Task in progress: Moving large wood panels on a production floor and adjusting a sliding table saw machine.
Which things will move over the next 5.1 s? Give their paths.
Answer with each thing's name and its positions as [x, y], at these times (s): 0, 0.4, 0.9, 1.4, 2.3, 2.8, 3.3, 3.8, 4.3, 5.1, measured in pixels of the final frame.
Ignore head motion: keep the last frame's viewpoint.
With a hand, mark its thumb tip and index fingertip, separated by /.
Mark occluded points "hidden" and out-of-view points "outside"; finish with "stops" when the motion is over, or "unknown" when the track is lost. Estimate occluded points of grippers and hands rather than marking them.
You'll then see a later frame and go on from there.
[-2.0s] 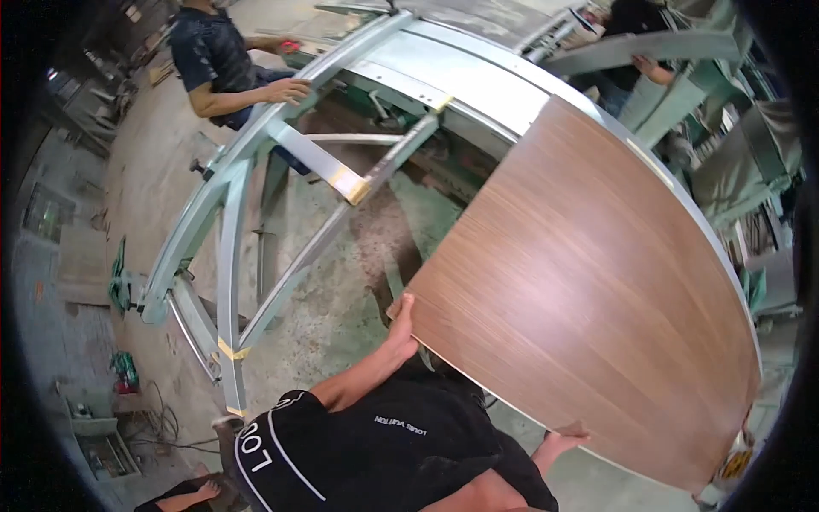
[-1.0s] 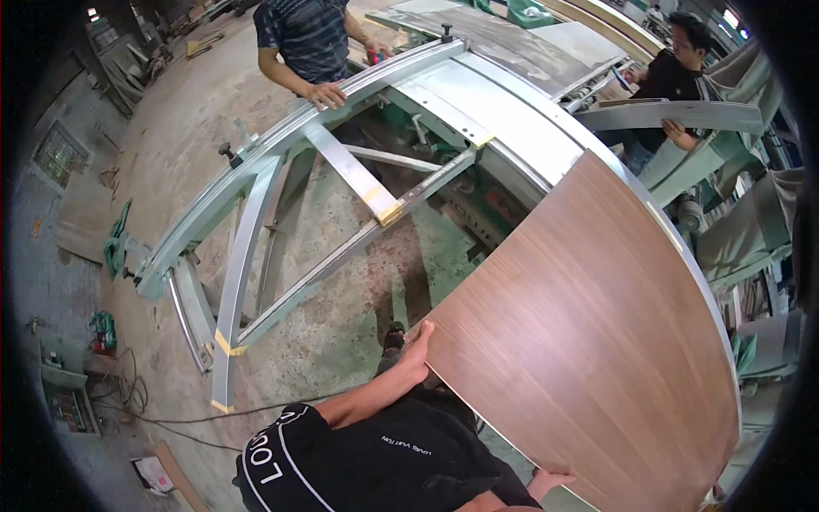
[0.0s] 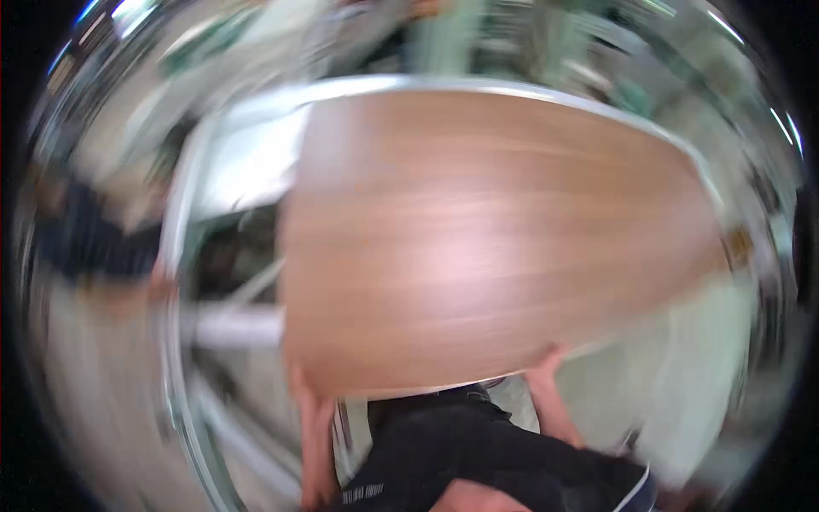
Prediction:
large brown wood-grain panel: [480, 237] [449, 229] [432, 225] [427, 210] [421, 206] [420, 207] [439, 227] [470, 237] [457, 220] [457, 220]
left hand: [306, 357]/[322, 342] [245, 350]/[260, 339] [267, 365]/[277, 357] [237, 354]/[249, 346] [393, 394]/[366, 371] [391, 395]/[364, 374] [342, 395]/[328, 376] [316, 384]/[314, 361] [328, 378]/[311, 368] [349, 380]/[332, 376]
right hand: [564, 341]/[549, 324] [512, 355]/[496, 338] [620, 339]/[609, 332] [590, 321]/[571, 317] [581, 313]/[559, 305] [575, 281]/[558, 280] [525, 352]/[507, 340] [504, 358]/[491, 352] [532, 374]/[518, 367] [484, 405]/[484, 402]

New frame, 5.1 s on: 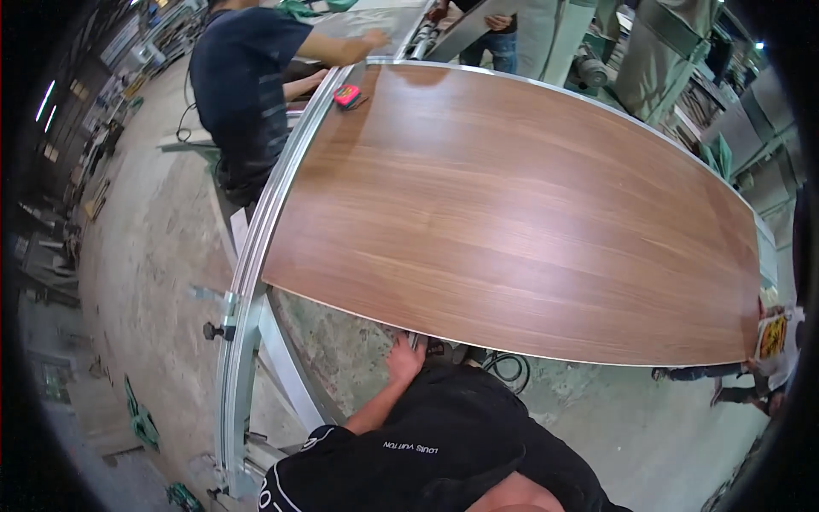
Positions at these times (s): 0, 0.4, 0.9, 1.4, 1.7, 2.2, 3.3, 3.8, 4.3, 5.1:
large brown wood-grain panel: [525, 218] [525, 218] [525, 218] [559, 243] [534, 220] [516, 218] stops
left hand: [422, 343]/[404, 336] [417, 344]/[400, 336] [402, 343]/[388, 330] [404, 343]/[388, 330] [414, 342]/[397, 335] stops
right hand: [538, 404]/[538, 402] [540, 399]/[540, 394] [589, 368]/[580, 361] [599, 363]/[593, 362] [599, 356]/[598, 354] stops

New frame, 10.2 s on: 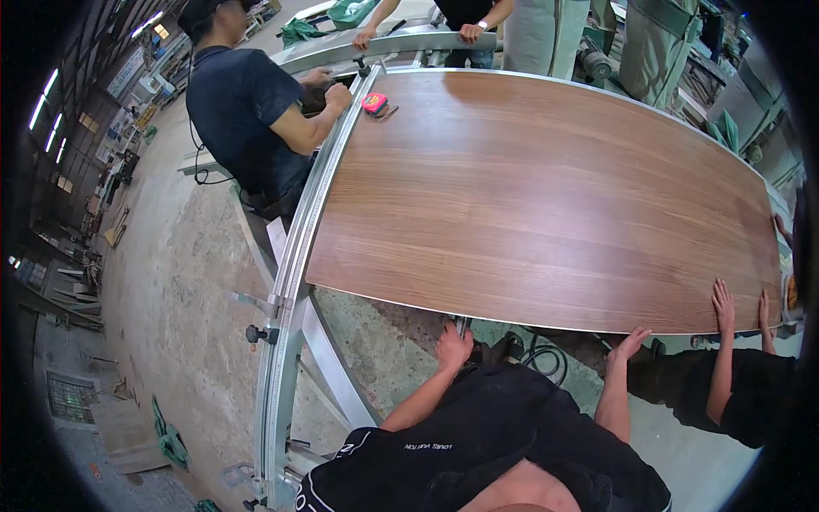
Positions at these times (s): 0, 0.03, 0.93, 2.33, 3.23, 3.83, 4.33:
large brown wood-grain panel: [545, 204] [544, 204] [546, 205] [578, 216] [615, 232] [614, 229] [562, 210]

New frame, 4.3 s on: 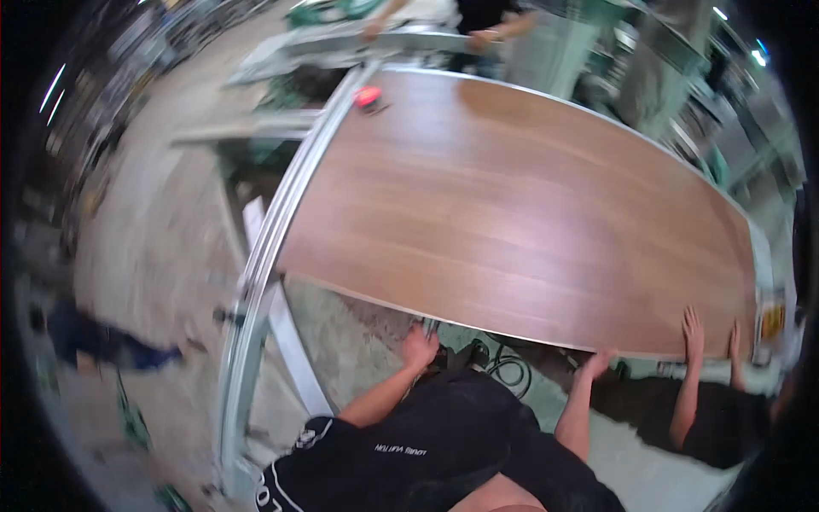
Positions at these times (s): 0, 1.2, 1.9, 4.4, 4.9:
large brown wood-grain panel: [531, 218] [519, 210] [529, 203] [512, 204] [512, 204]

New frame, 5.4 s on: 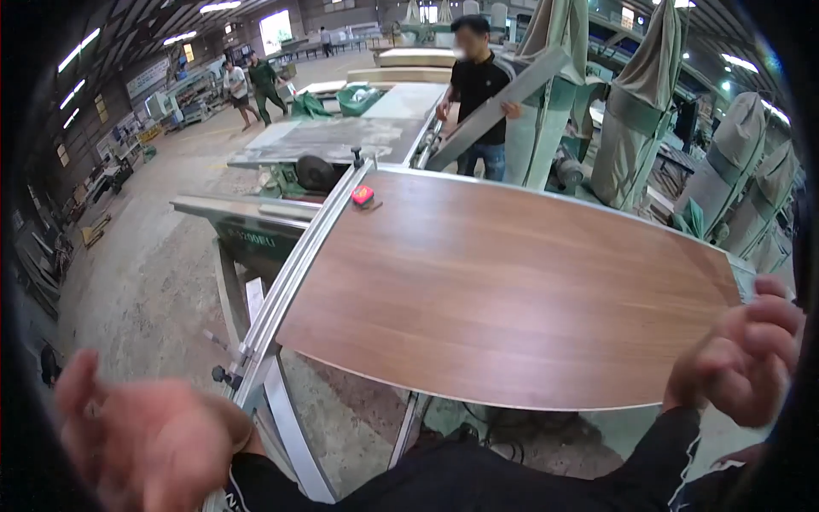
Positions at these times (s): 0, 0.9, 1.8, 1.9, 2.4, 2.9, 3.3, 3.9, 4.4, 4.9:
right hand: [697, 381]/[732, 368] [575, 372]/[580, 367] [580, 377]/[587, 371] [581, 378]/[588, 373] stops

